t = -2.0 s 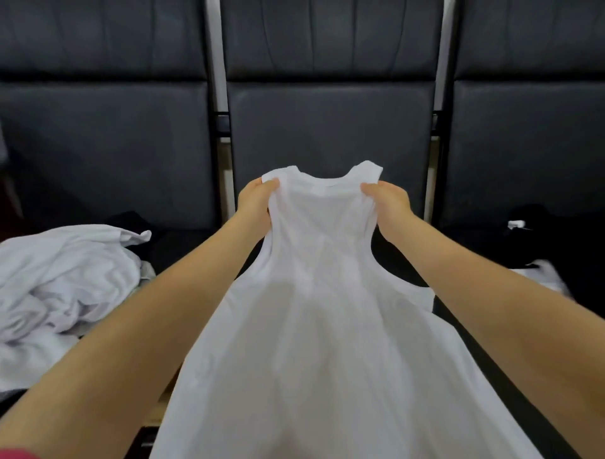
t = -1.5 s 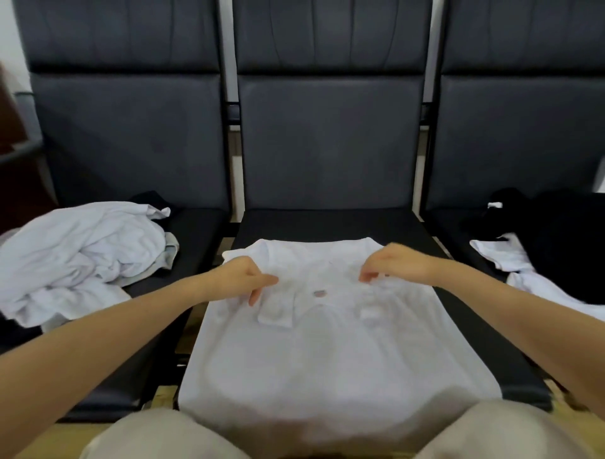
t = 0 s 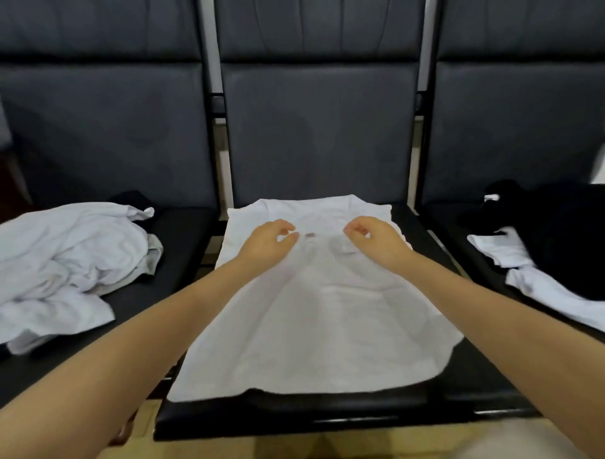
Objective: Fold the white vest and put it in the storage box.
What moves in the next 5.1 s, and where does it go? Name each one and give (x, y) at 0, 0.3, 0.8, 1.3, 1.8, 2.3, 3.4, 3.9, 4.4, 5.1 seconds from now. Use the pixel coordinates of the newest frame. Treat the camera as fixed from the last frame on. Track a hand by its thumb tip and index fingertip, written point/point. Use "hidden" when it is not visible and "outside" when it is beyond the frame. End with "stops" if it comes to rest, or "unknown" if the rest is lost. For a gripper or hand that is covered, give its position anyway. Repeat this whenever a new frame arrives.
white vest: (317, 303) (317, 303) (316, 292) (323, 275) (331, 257) (321, 311) (312, 272) (323, 278) stops
left hand: (295, 233)/(294, 231) (318, 340)/(301, 347) (300, 328)/(296, 334) (273, 284)/(270, 287) (220, 250)/(231, 252) (205, 274)/(205, 297) (212, 224)/(205, 237) (247, 247)/(249, 259) (271, 262)/(267, 247) (277, 256)/(266, 242)
right hand: (350, 229)/(345, 233) (334, 341)/(358, 343) (336, 347)/(341, 342) (408, 286)/(401, 289) (444, 249)/(434, 258) (423, 298)/(430, 302) (408, 216)/(412, 221) (371, 250)/(364, 244) (392, 251)/(398, 255) (385, 252)/(419, 252)

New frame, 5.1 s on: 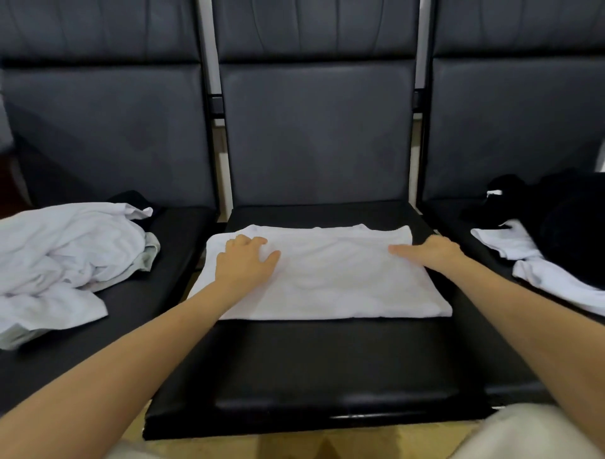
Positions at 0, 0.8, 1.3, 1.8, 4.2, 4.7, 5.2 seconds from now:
white vest: (326, 274) (308, 292) (302, 293) (339, 287) (138, 211) outside outside
left hand: (276, 251)/(265, 238) (267, 269)/(272, 264) (301, 266)/(296, 278) (299, 259)/(296, 259) (40, 165)/(76, 161) outside outside
right hand: (387, 246)/(422, 247) (345, 240)/(339, 238) (354, 258)/(386, 272) (385, 245)/(386, 245) (224, 218)/(226, 216) outside outside

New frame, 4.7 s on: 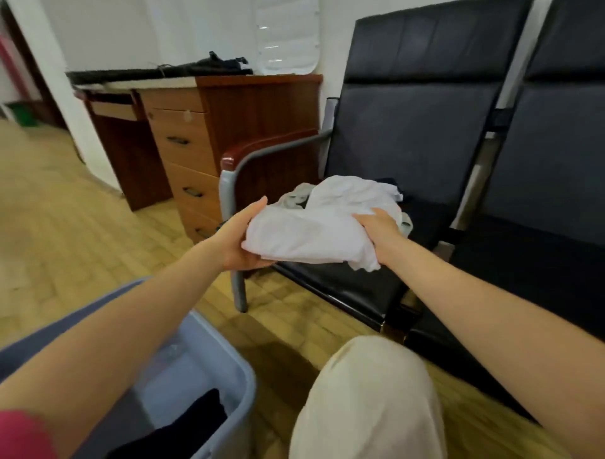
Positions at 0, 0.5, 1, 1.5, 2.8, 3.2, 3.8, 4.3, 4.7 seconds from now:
white vest: (310, 237) (176, 325) (144, 377) (163, 404) hidden hidden hidden hidden hidden
white vest: (352, 195) (352, 195) (352, 195) (352, 195) (357, 218) (380, 193) outside (601, 293) (550, 337)
left hand: (266, 201)/(283, 221) (147, 322)/(143, 328) (116, 387)/(117, 388) (133, 363)/(137, 376) (314, 200)/(313, 216) (336, 181)/(342, 193) outside (597, 150)/(590, 172) (555, 262)/(545, 251)
right hand: (346, 212)/(352, 212) (197, 305)/(209, 299) (177, 353)/(176, 342) (175, 327)/(174, 327) (349, 188)/(356, 195) (431, 127)/(429, 134) outside outside outside

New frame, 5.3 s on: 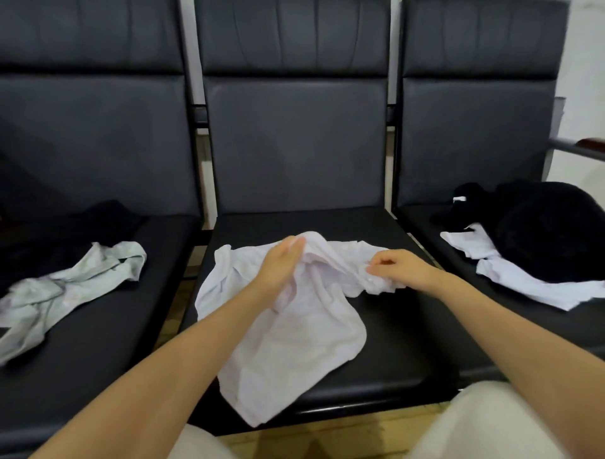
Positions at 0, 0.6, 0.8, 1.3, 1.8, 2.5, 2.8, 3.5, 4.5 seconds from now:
white vest: (293, 312) (290, 315) (290, 319) (288, 313) (286, 317) (289, 315) (288, 318) (293, 297) (287, 44)
left hand: (301, 237)/(309, 246) (269, 274)/(273, 274) (320, 258)/(312, 267) (278, 232)/(267, 252) (268, 239)/(279, 246) (270, 242)/(274, 245) (275, 237)/(263, 259) (266, 215)/(275, 225) unknown
right hand: (367, 269)/(375, 275) (369, 244)/(361, 240) (366, 252)/(371, 258) (372, 235)/(367, 241) (360, 263)/(360, 247) (361, 237)/(360, 244) (361, 251)/(363, 260) (377, 203)/(365, 205) outside

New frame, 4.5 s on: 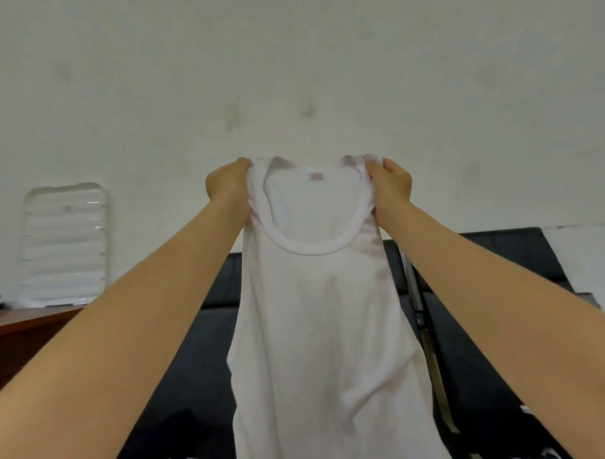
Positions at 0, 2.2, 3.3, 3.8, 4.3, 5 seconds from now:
white vest: (321, 326) outside outside outside outside outside
left hand: (244, 172)/(243, 174) outside unknown
right hand: (361, 171)/(365, 179) outside outside outside outside outside

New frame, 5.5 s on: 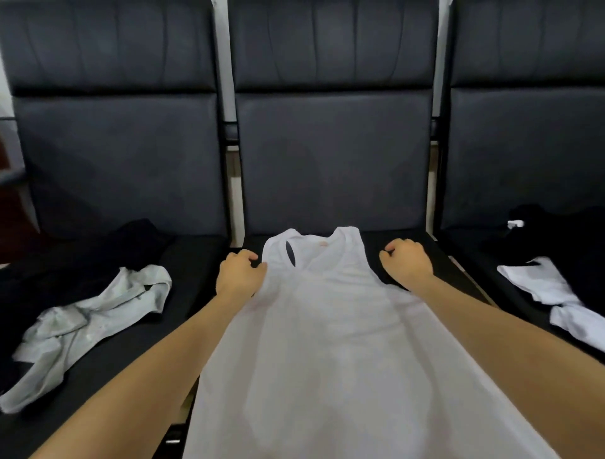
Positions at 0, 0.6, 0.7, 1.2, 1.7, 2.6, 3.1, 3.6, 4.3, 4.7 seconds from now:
white vest: (336, 355) (325, 319) (328, 320) (357, 417) (352, 407) (340, 343) (350, 356) (347, 354) (340, 306) (343, 310)
left hand: (264, 260)/(256, 254) (289, 215)/(284, 223) (285, 200)/(285, 203) (284, 371)/(284, 366) (290, 322)/(273, 315) (296, 248)/(276, 239) (329, 308)/(322, 316) outside/(351, 442) (286, 319)/(281, 317) (258, 310)/(265, 310)
right hand: (381, 250)/(385, 253) (349, 214)/(349, 220) (356, 202)/(355, 206) (410, 334)/(395, 347) (374, 309)/(390, 294) (367, 246)/(381, 231) (363, 307)/(366, 315) outside/(401, 445) (439, 313)/(437, 321) (449, 299)/(438, 302)

